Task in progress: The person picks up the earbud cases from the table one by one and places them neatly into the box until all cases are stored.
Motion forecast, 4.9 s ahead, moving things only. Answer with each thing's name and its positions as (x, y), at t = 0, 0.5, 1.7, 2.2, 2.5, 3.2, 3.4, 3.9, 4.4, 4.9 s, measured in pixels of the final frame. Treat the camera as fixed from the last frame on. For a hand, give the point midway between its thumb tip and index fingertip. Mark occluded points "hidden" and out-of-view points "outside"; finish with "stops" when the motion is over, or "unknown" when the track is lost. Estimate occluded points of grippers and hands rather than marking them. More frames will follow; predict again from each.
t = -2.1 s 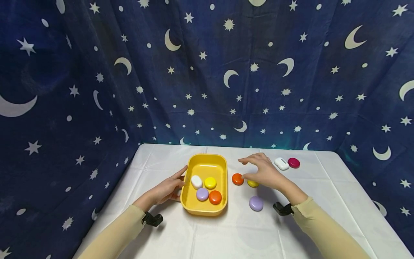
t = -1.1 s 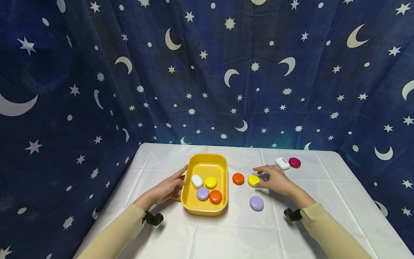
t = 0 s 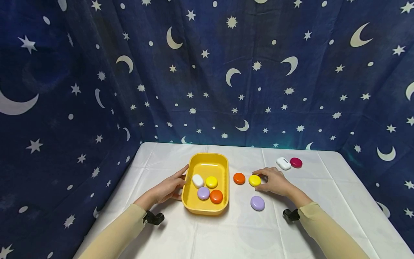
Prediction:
round yellow earbud case: (255, 181) (253, 177) (221, 169) (220, 175) (214, 169) stops
right hand: (256, 182) (254, 178) (222, 171) (221, 172) (225, 169) (236, 169) (241, 170) (249, 178) (254, 192) (257, 202)

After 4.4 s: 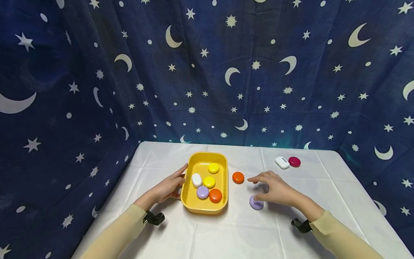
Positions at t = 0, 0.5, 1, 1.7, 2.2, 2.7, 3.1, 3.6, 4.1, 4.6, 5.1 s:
round lavender earbud case: (256, 203) (256, 203) (256, 203) (256, 202) (256, 202) (251, 189) (239, 178) (225, 173) (220, 175) (218, 180) (218, 180)
right hand: (253, 191) (256, 201) (257, 204) (256, 205) (256, 205) (252, 192) (240, 180) (226, 175) (219, 177) (224, 175) (233, 172)

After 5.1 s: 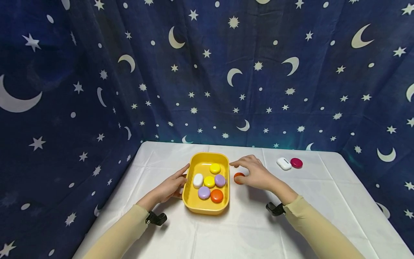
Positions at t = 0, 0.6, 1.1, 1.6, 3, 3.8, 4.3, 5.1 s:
round orange earbud case: (239, 178) (239, 178) (239, 178) (239, 178) (239, 178) (242, 169) (229, 165) (201, 181)
right hand: (235, 172) (243, 170) (244, 172) (243, 176) (240, 180) (242, 170) (230, 167) (201, 183)

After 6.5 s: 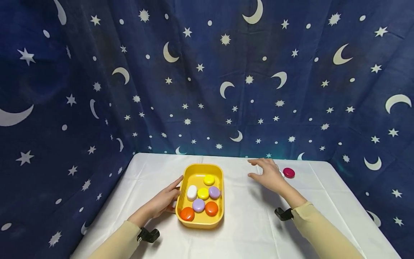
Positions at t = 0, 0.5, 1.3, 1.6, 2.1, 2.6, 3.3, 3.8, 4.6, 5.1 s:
round magenta earbud case: (289, 173) (289, 173) (289, 173) (289, 171) (289, 172) (286, 168) (260, 164) (230, 167) (206, 176) (202, 178)
right hand: (250, 169) (286, 168) (293, 173) (293, 173) (293, 174) (289, 168) (261, 165) (231, 169) (207, 178) (202, 180)

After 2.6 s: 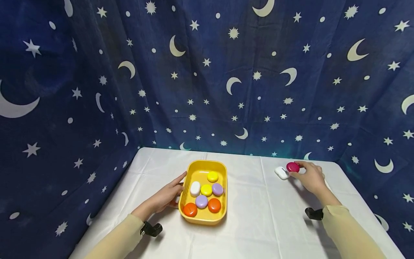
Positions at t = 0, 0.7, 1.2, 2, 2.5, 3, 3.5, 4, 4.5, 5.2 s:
round magenta earbud case: (292, 168) (265, 163) (235, 165) (210, 173) (206, 175) (202, 176) stops
right hand: (295, 168) (267, 164) (236, 167) (211, 175) (206, 177) (211, 172) (234, 163) (274, 160) (287, 168) (288, 175)

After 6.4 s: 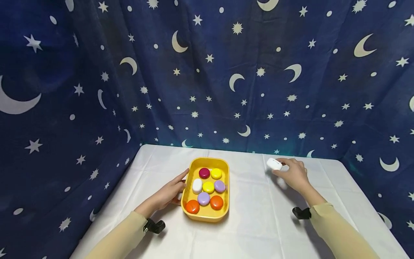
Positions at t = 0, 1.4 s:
white earbud case with dark marking: (274, 165) (218, 189)
right hand: (277, 166) (221, 192)

